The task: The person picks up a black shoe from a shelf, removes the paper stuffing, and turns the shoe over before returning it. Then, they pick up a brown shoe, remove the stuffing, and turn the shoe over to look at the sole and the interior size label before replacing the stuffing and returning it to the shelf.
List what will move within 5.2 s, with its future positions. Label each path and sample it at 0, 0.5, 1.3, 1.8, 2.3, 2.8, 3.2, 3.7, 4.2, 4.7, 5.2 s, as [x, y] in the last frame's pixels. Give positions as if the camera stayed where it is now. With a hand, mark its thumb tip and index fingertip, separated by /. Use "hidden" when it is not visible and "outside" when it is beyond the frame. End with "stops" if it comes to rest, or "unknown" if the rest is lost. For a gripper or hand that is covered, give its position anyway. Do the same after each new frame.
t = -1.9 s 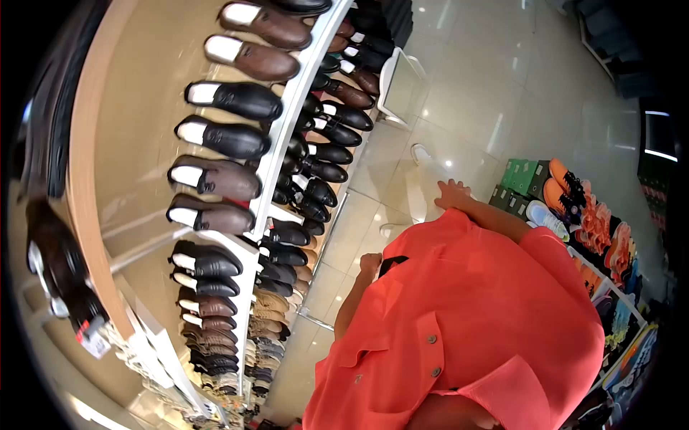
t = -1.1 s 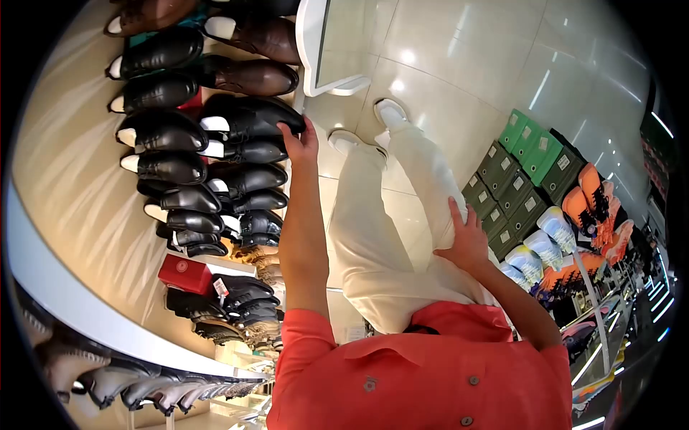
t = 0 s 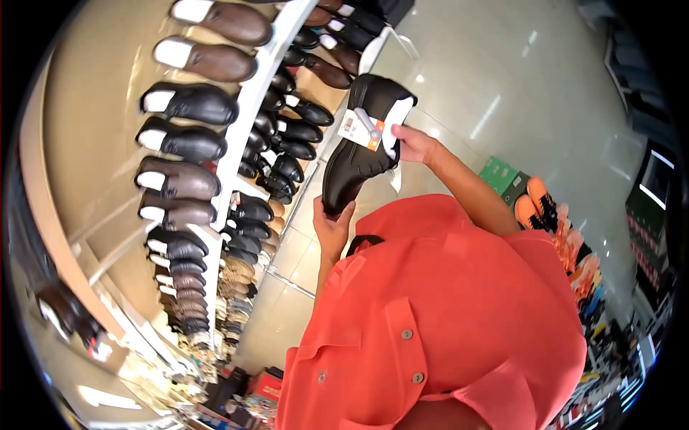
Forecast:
black lace-up leather shoe: [364, 145] [277, 252] [305, 330] [319, 326] [322, 340] [309, 329] [292, 330] [277, 325] [263, 304] [272, 295] [275, 277]
white shoe stuffing insert: [396, 118] [240, 225] [256, 323] [273, 336] [288, 347] [275, 334] [271, 337] [251, 336] [245, 328] [261, 321] [287, 299]
left hand: [354, 201]/[337, 194] [318, 274]/[298, 250] [277, 336]/[263, 337] [288, 333]/[271, 332] [301, 342]/[295, 335] [280, 360]/[266, 322] [283, 345]/[272, 329] [263, 345]/[255, 326] [270, 333]/[242, 319] [287, 333]/[241, 322] [324, 319]/[266, 310]
right hand: [391, 126]/[363, 125] [308, 202]/[274, 172] [309, 335]/[296, 300] [316, 320]/[306, 280] [325, 331]/[315, 307] [314, 319]/[304, 291] [306, 326]/[280, 291] [314, 292]/[283, 296] [321, 273]/[255, 232] [330, 235]/[270, 211] [301, 212]/[239, 226]

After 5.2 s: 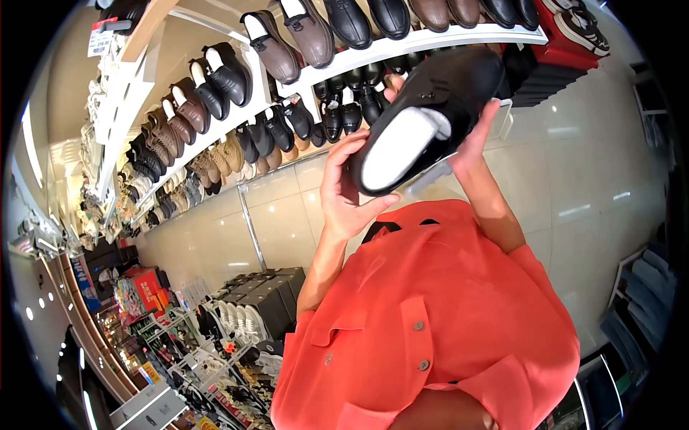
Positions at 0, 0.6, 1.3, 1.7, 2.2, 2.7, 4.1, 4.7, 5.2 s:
black lace-up leather shoe: [428, 116] [410, 116] [414, 110] [407, 117] [410, 122] [411, 114] [440, 105] [436, 97] [431, 99]
white shoe stuffing insert: [399, 146] [383, 169] [376, 167] [371, 166] [389, 164] [383, 159] [404, 128] [400, 132] [387, 140]
left hand: [399, 199]/[362, 140] [363, 174]/[359, 147] [361, 149]/[363, 128] [346, 147]/[350, 131] [362, 153]/[363, 136] [363, 141]/[367, 130] [414, 167]/[423, 165] [412, 169]/[404, 163] [395, 161]/[374, 140]
right hand: [506, 99]/[413, 71] [460, 75]/[385, 79] [452, 90]/[396, 81] [452, 89]/[390, 84] [452, 87]/[389, 91] [459, 82]/[393, 79] [501, 86]/[427, 57] [491, 77]/[420, 53] [496, 82]/[421, 50]

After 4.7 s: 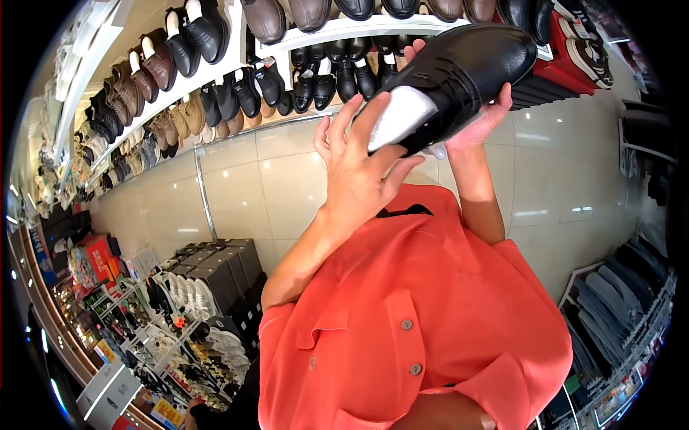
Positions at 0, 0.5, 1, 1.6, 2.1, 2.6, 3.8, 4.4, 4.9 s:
black lace-up leather shoe: [450, 88] [447, 89] [447, 89] [431, 92] [406, 94] [402, 103] [436, 112] [392, 133] [397, 133]
white shoe stuffing insert: [401, 116] [386, 122] [382, 126] [373, 137] [363, 158] [362, 167] [270, 145] [328, 98] [347, 98]
small printed label card: hidden hidden hidden hidden hidden hidden [394, 156] [386, 200] [397, 195]
left hand: [406, 159]/[399, 152] [391, 147]/[372, 121] [378, 150]/[358, 127] [372, 154]/[360, 128] [375, 163]/[358, 140] [372, 177]/[366, 142] [275, 154]/[271, 126] [338, 108]/[308, 98] [353, 118]/[334, 94]
right hand: [514, 84]/[439, 37] [519, 90]/[444, 34] [505, 92]/[444, 41] [454, 89]/[427, 67] [419, 100]/[403, 72] [418, 105]/[394, 82] [493, 92]/[424, 63] [442, 85]/[377, 78] [435, 92]/[387, 92]

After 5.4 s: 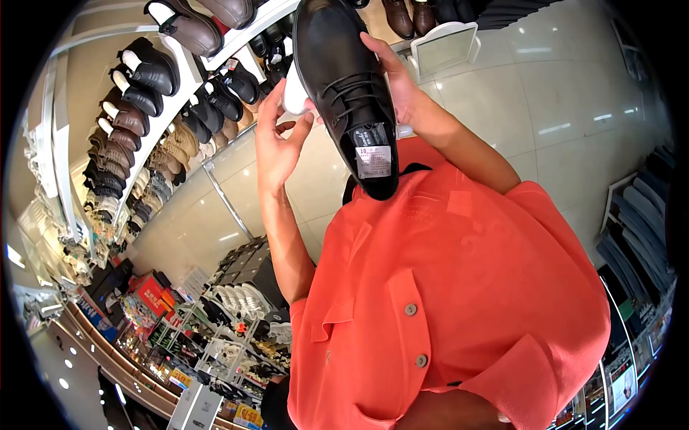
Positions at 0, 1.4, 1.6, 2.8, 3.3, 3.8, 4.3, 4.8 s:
black lace-up leather shoe: [348, 95] [360, 83] [362, 84] [357, 101] [335, 107] [322, 120] [296, 136] [269, 142]
white shoe stuffing insert: [295, 88] [313, 70] [314, 70] [304, 94] [276, 101] [267, 115] [244, 127] [226, 133]
small printed label card: [374, 161] [368, 142] [350, 142] [286, 135] [290, 162] [291, 172] [240, 182] [214, 186]
left hand: [311, 115]/[287, 83] [349, 167]/[362, 148] [330, 157]/[331, 145] [268, 134]/[261, 121] [281, 150]/[277, 145] [293, 182]/[262, 147] [238, 194]/[224, 181] [214, 200]/[199, 181]
right hand: [366, 35]/[321, 59] [389, 28]/[340, 41] [392, 27]/[336, 46] [379, 42]/[320, 76] [349, 41]/[293, 83] [340, 61]/[283, 96] [304, 76]/[257, 110] [262, 86]/[237, 110]

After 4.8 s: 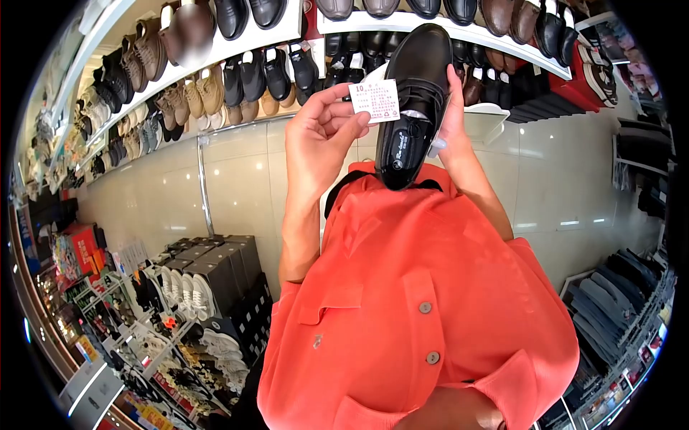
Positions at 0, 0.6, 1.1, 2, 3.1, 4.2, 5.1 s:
black lace-up leather shoe: [415, 107] [413, 104] [418, 99] [421, 116] [419, 129] [410, 128] [417, 133]
small printed label card: [375, 101] [401, 59] [405, 62] [411, 66] [406, 69] [393, 72] [396, 75]
left hand: [364, 113]/[352, 87] [387, 70]/[377, 53] unknown
right hand: [454, 64]/[403, 65] [452, 63]/[396, 59] [460, 57]/[403, 52] [462, 77]/[402, 69] [461, 91]/[397, 89] [450, 88]/[386, 89] [458, 93]/[393, 95]

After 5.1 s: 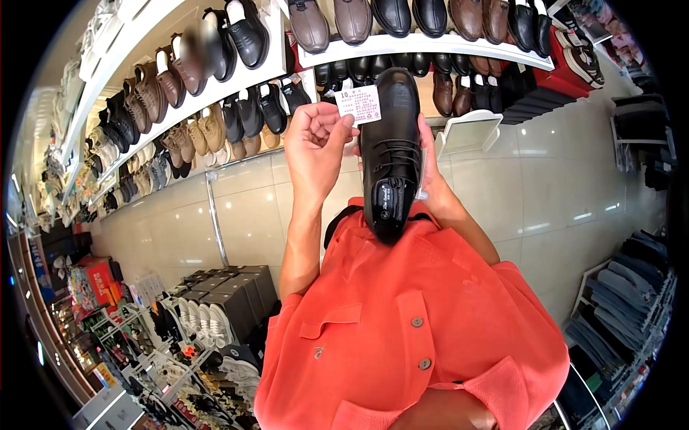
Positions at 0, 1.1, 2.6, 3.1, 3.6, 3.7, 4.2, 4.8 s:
small printed label card: [358, 105] [357, 105] [357, 97] [352, 95] stops
left hand: [347, 118]/[336, 110] [346, 116]/[335, 107] [346, 106]/[338, 98] [340, 106]/[334, 98] [335, 107]/[329, 98] stops
right hand: [427, 110]/[366, 122] [423, 112]/[364, 125] [424, 105]/[364, 116] [420, 105]/[361, 117] [416, 104]/[358, 117] stops

